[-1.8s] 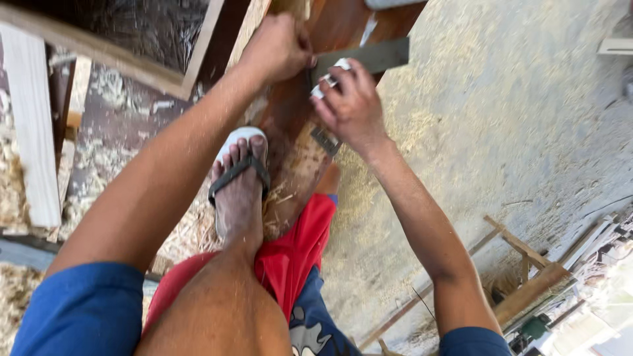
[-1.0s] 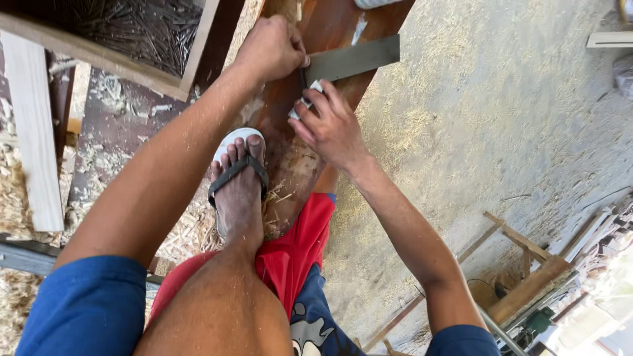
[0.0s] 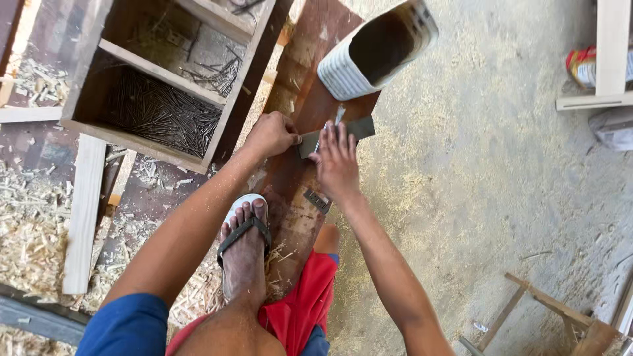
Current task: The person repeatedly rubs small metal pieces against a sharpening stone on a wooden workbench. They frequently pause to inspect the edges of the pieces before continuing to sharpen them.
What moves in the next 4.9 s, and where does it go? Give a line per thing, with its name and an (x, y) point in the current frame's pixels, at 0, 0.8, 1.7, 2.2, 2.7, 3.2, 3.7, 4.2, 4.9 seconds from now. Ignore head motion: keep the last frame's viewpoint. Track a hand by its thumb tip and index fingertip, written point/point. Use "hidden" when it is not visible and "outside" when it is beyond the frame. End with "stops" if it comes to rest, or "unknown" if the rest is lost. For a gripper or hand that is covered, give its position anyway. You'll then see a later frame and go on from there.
small silver planer blade in holder: (323, 138) (306, 142) (319, 127) (329, 107) (299, 126) (301, 132) (321, 94) (306, 124) (332, 146)
left hand: (297, 125)/(295, 119) (294, 121)/(290, 114) (296, 124)/(289, 117) (290, 125)/(283, 119) (287, 114)/(284, 106) (288, 113)/(288, 105) (292, 113)/(286, 106) (290, 111)/(286, 106) (325, 145)/(326, 131)
right hand: (312, 147)/(322, 122) (306, 143)/(320, 120) (305, 147)/(323, 125) (310, 141)/(325, 118) (300, 135)/(309, 109) (298, 135)/(309, 110) (304, 125)/(318, 101) (300, 128)/(312, 102) (328, 145)/(327, 140)

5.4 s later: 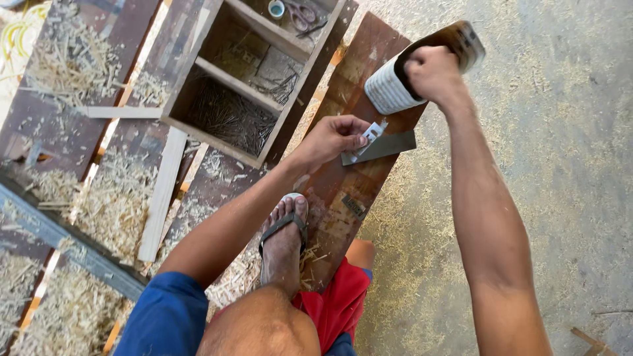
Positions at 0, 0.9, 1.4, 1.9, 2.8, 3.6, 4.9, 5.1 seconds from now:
small silver planer blade in holder: (367, 139) (362, 159) (367, 152) (364, 139) (343, 154) (353, 151) (369, 136) (359, 142)
left hand: (366, 138)/(373, 130) (368, 140)/(373, 147) (358, 157)/(374, 147) (342, 131)/(339, 127) stops
right hand: (411, 65)/(411, 60) (347, 177)/(368, 156) (357, 173)/(370, 155) (353, 155)/(357, 144) (342, 153)/(346, 145) (345, 164)/(346, 151) (353, 155)/(356, 145) (356, 147)/(357, 137)

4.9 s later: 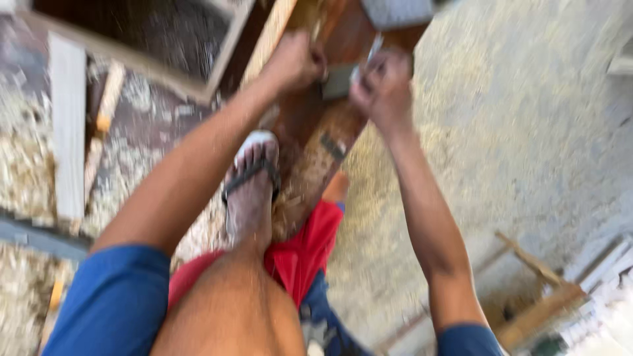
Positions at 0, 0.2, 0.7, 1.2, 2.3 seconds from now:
small silver planer blade in holder: (364, 69) (351, 77) (338, 93) stops

